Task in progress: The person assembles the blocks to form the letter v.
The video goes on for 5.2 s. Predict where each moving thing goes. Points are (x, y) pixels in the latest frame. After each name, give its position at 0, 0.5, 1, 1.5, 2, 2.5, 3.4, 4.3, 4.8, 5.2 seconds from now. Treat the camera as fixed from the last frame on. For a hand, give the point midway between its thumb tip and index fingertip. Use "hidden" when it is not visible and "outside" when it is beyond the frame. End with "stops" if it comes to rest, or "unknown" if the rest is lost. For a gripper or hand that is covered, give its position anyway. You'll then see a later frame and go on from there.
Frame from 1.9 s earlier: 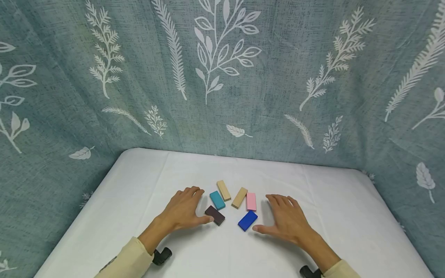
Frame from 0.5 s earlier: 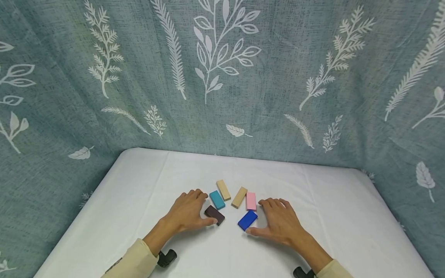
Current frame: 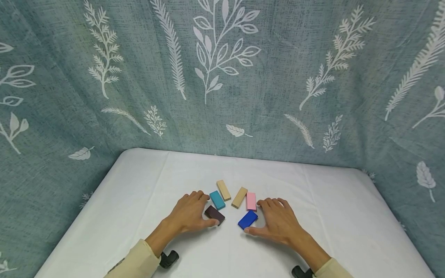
dark blue block: (248, 220) (248, 220) (248, 220) (248, 220) (248, 220) (248, 219) (250, 228) (249, 243) (247, 248) (246, 247)
right hand: (256, 214) (255, 217) (253, 218) (253, 218) (254, 219) (254, 218) (256, 225) (255, 241) (253, 247) (252, 247)

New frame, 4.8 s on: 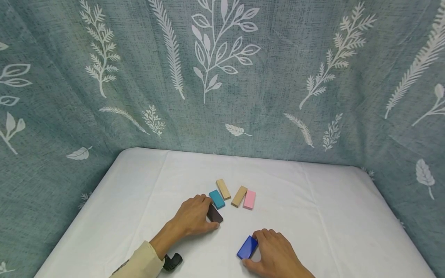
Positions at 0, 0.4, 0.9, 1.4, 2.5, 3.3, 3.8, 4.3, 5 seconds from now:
dark brown block: (215, 214) (215, 215) (215, 216) (215, 216) (218, 222) (224, 241) stops
left hand: (220, 210) (220, 210) (220, 211) (220, 212) (223, 219) (229, 236) (232, 239) stops

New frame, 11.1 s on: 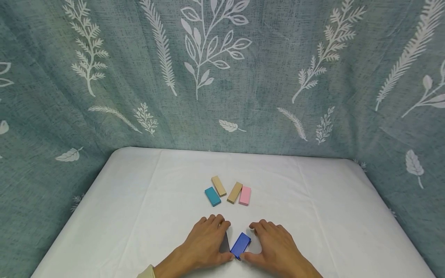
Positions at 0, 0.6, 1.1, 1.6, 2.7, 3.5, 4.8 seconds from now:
left hand: (236, 237) (241, 239) (244, 244) stops
right hand: (250, 239) (254, 230) (258, 223) (259, 219) (258, 210) (257, 201) (250, 193)

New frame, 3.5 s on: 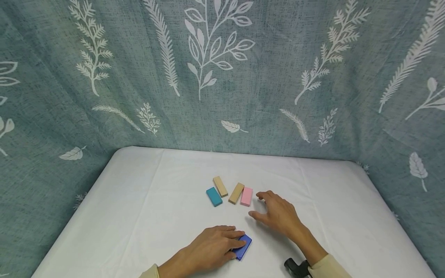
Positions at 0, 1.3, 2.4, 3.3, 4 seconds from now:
pink block: (247, 197) (247, 196) (247, 196) (252, 199) (255, 206)
right hand: (258, 202) (252, 194) (251, 194) (257, 197) (261, 205)

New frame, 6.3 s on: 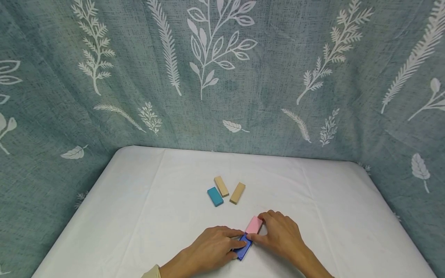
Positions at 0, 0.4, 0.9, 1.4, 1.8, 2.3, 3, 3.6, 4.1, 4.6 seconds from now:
right hand: (258, 225) (258, 225) (258, 225) (258, 225) (259, 225) (259, 225) (258, 211) (253, 197) (249, 191) (246, 189)

